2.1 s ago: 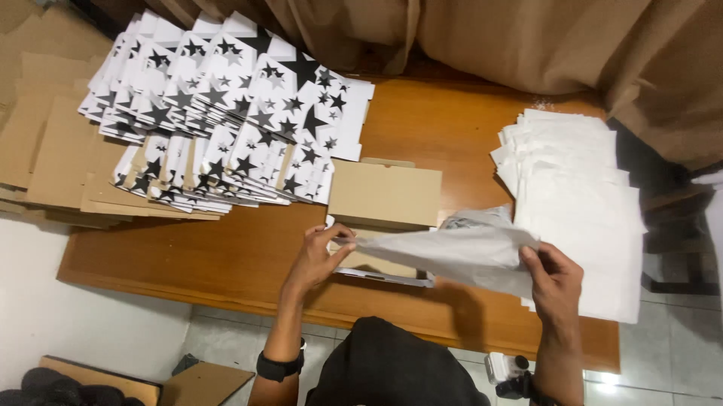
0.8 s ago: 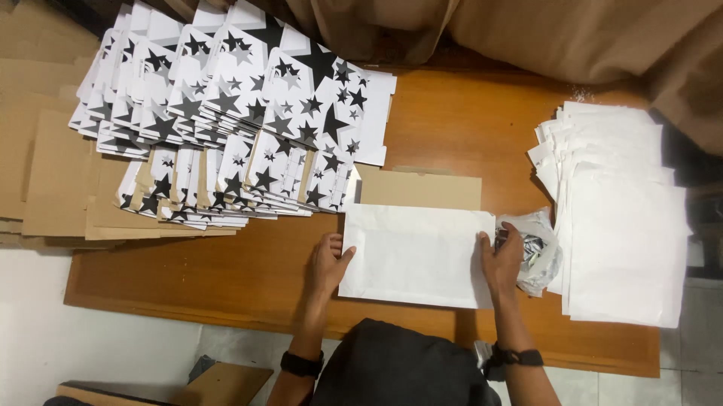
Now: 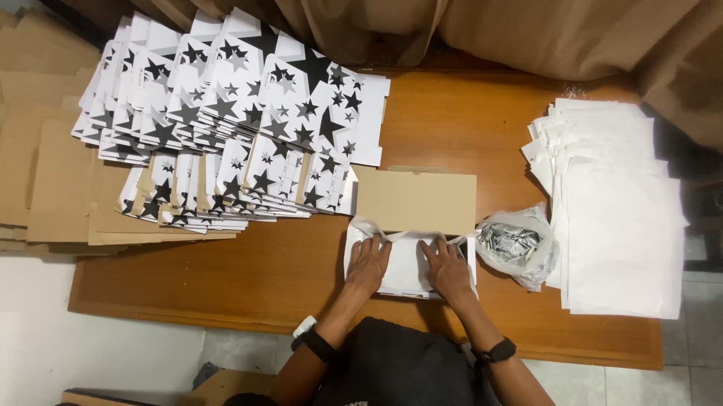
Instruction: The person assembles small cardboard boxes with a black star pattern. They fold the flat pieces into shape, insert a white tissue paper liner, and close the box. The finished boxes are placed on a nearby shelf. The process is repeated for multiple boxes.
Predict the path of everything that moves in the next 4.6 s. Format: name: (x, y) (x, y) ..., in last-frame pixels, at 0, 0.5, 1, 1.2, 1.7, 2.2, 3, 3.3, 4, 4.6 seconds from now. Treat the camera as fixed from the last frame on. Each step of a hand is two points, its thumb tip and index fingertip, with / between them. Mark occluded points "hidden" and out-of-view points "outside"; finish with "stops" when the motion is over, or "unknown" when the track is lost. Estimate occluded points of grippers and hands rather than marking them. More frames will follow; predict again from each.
small silica gel packet: hidden hidden hidden hidden hidden hidden hidden hidden (516, 246) (442, 267)
left hand: (372, 267)/(386, 242) (379, 266)/(388, 247) (375, 274)/(393, 243) (375, 272)/(393, 241) (373, 280)/(392, 247) (385, 266)/(395, 245) (497, 257)/(497, 250) (499, 246)/(501, 235) (515, 251)/(513, 239) (437, 268)/(437, 266)
right hand: (433, 266)/(422, 241) (435, 268)/(423, 241) (434, 268)/(421, 242) (434, 272)/(426, 248) (418, 275)/(427, 241) (430, 269)/(426, 248) (523, 277)/(523, 264) (536, 256)/(526, 239) (530, 247)/(525, 238) (452, 266)/(450, 260)

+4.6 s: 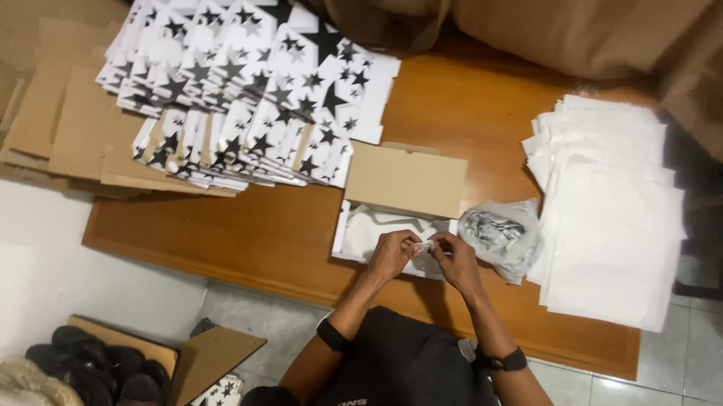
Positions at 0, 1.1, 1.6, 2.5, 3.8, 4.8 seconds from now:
star-patterned cardboard box: (400, 211) (402, 211) (397, 233) (392, 231) (396, 234) (396, 235)
small silica gel packet: (425, 246) (382, 227) hidden hidden hidden hidden
left hand: (418, 246)/(419, 244) (360, 179)/(344, 170) (323, 194)/(342, 200) (365, 268)/(372, 246) (379, 267)/(384, 257) (380, 268)/(382, 264)
right hand: (433, 246)/(433, 240) (458, 208)/(468, 193) (467, 226)/(456, 218) (389, 269)/(386, 244) (399, 276)/(389, 264) (394, 270)/(393, 260)

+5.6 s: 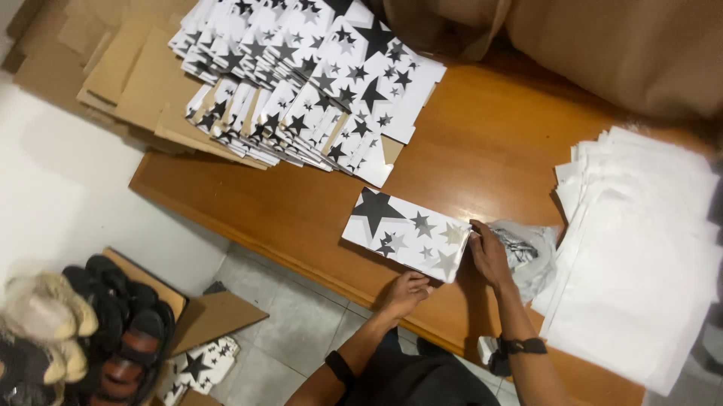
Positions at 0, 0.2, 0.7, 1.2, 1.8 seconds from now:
star-patterned cardboard box: (407, 233) (398, 229) (367, 251) (180, 360) outside
left hand: (430, 291)/(423, 278) (430, 279)/(415, 272) (381, 305)/(345, 285) outside outside
right hand: (471, 235)/(473, 222) (462, 234)/(460, 219) (417, 277)/(412, 241) (285, 358)/(259, 324) outside

